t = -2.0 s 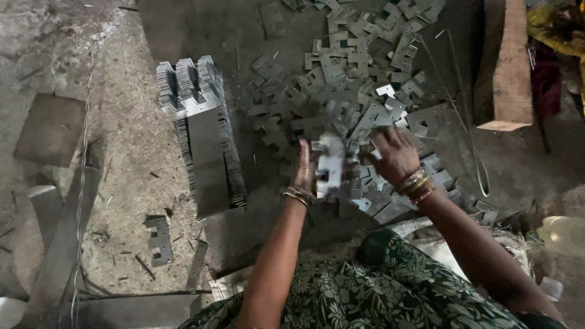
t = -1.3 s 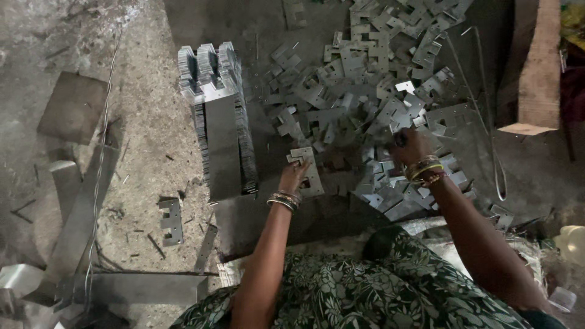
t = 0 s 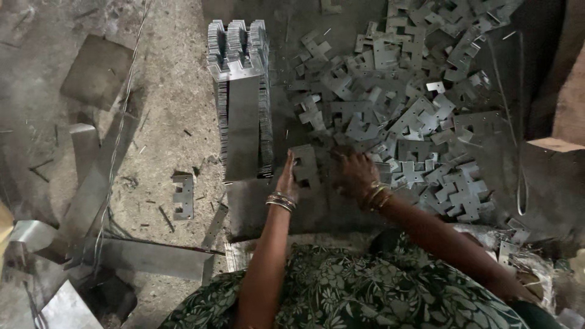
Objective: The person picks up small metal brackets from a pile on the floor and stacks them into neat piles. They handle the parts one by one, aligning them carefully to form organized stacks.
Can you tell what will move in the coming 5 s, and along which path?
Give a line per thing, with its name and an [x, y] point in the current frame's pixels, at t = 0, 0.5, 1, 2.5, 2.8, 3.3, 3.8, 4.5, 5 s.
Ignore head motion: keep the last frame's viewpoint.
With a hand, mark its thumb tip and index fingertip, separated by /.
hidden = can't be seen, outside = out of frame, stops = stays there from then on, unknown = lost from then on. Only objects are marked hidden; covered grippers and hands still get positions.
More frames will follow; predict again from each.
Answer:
bunch of E-shaped metal brackets: [304, 170] [314, 172] [309, 171] [331, 177] [329, 177] [339, 179] [334, 177] stops
left hand: [288, 154]/[295, 154] [299, 149]/[308, 147] [292, 168]/[310, 154] [326, 158]/[327, 156] [317, 158]/[320, 155] [340, 171]/[338, 169] [333, 169]/[342, 170] [326, 174]/[336, 167] [327, 171]/[338, 176]
right hand: [346, 165]/[347, 155] [352, 182]/[343, 164] [349, 188]/[342, 185] [371, 182]/[377, 160] [377, 182]/[379, 168] [385, 174]/[391, 159] [371, 170]/[370, 165] [376, 161]/[370, 139] [373, 159]/[376, 147]

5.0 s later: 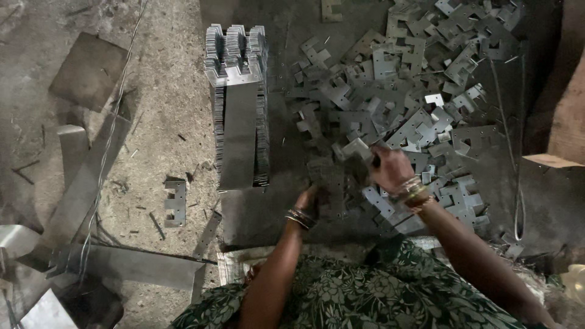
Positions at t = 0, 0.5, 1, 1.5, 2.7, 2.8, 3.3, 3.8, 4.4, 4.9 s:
bunch of E-shaped metal brackets: [327, 186] [319, 193] [317, 184] [313, 188] [349, 191] [353, 189] [353, 190] [352, 184] [354, 194] [360, 197]
left hand: [322, 179]/[334, 183] [311, 180]/[318, 181] [299, 169]/[315, 169] [303, 175]/[310, 174] [348, 186]/[358, 182] [350, 191]/[366, 185] [349, 193]/[362, 191] [357, 182]/[358, 177] [337, 172]/[362, 176] [346, 170]/[357, 170]
right hand: [369, 168]/[373, 156] [345, 125]/[331, 109] [358, 164]/[343, 148] [354, 145]/[340, 130] [431, 163]/[433, 167] [428, 164]/[432, 166] [427, 157]/[433, 155] [424, 186]/[422, 181] [437, 211]/[453, 201] [427, 214]/[441, 194]

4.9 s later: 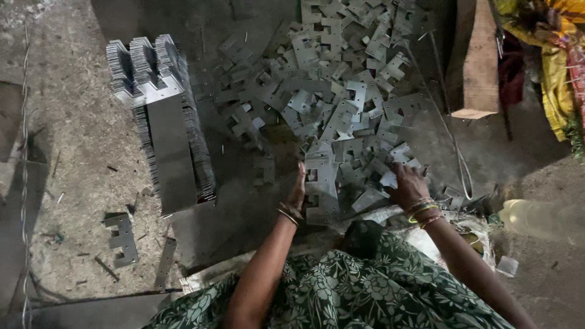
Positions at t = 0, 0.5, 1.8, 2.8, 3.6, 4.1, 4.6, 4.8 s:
bunch of E-shaped metal brackets: [320, 185] [314, 184] [300, 185] [308, 187] [311, 189] [303, 189] [245, 115] [223, 96]
left hand: [300, 162]/[312, 159] [296, 167]/[306, 164] [287, 176]/[295, 173] [299, 182]/[308, 183] [296, 179]/[309, 174] [290, 172]/[303, 168] [259, 134]/[251, 112] [215, 119]/[214, 100]
right hand: [383, 186]/[391, 164] [356, 185]/[353, 171] [357, 169]/[359, 148] [398, 169]/[399, 161] [400, 178]/[397, 174] [342, 179]/[340, 161] [272, 126]/[263, 88] [227, 116]/[220, 83]

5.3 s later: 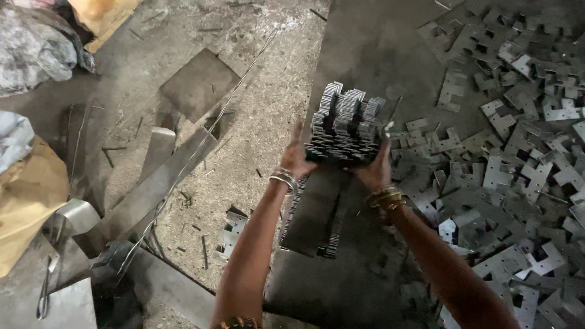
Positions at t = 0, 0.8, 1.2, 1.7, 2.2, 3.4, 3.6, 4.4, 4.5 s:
bunch of E-shaped metal brackets: [342, 146] [332, 141] stops
bunch of E-shaped metal brackets: hidden hidden hidden [401, 254] [386, 262] [387, 258] [394, 259] [390, 266] [387, 263]
left hand: [325, 164]/[298, 113] [317, 155]/[303, 106] [380, 192]/[370, 151] [411, 265]/[406, 250] [393, 243]/[400, 254] [386, 247]/[391, 244] [378, 262]/[392, 247] [399, 265]/[387, 247] [396, 266]/[394, 250]
right hand: [346, 158]/[383, 131] [376, 172]/[400, 139] [480, 296]/[489, 278] [446, 305]/[446, 293] [438, 301]/[448, 275] [449, 294]/[446, 273] [474, 263]/[459, 244] [457, 268]/[480, 259] [459, 267]/[471, 264]

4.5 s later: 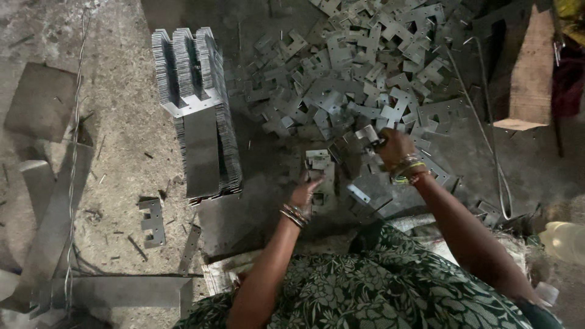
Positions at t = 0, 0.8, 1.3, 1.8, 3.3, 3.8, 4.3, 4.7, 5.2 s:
bunch of E-shaped metal brackets: [320, 176] [306, 176] [322, 178] [317, 181] [305, 185] [308, 190] [306, 188] [314, 192] [309, 183]
left hand: [325, 174]/[323, 163] [308, 180]/[304, 170] [315, 171]/[323, 164] [306, 170]/[311, 172] [299, 180]/[310, 180] [300, 180]/[314, 173] [310, 180]/[313, 178] [321, 179]/[316, 178] [295, 172]/[300, 172]
right hand: [369, 148]/[378, 140] [372, 162]/[371, 159] [377, 160]/[374, 154] [380, 152]/[373, 135] [368, 179]/[368, 172] [332, 190]/[343, 169] [375, 190]/[377, 181] [393, 173]/[402, 173] [344, 161]/[344, 153]

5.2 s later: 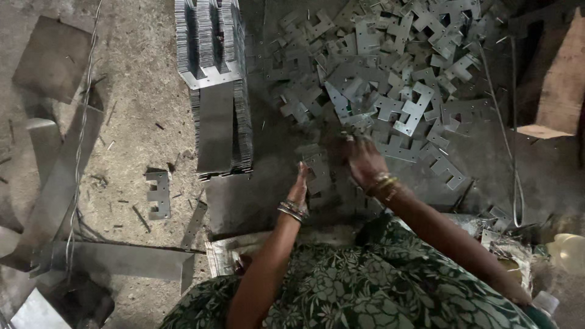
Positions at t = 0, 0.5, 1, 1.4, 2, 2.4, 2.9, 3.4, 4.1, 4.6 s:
bunch of E-shaped metal brackets: [316, 173] [311, 173] [317, 180] [316, 180] [331, 184] [331, 184] [327, 185] [327, 185] [320, 185] [316, 182]
left hand: [304, 159]/[307, 160] [313, 166]/[312, 169] [308, 166]/[317, 171] [308, 167]/[315, 172] [311, 155]/[314, 147] [321, 159]/[335, 163] [325, 168]/[334, 174] [320, 167]/[332, 168] [313, 170]/[327, 172] [307, 171]/[318, 169]
right hand: [355, 153]/[356, 145] [350, 160]/[348, 143] [352, 159]/[353, 138] [355, 144]/[364, 129] [374, 191]/[383, 174] [374, 180]/[382, 176] [369, 179]/[378, 172] [392, 155]/[390, 140] [360, 221]/[360, 216] [436, 178]/[445, 162]

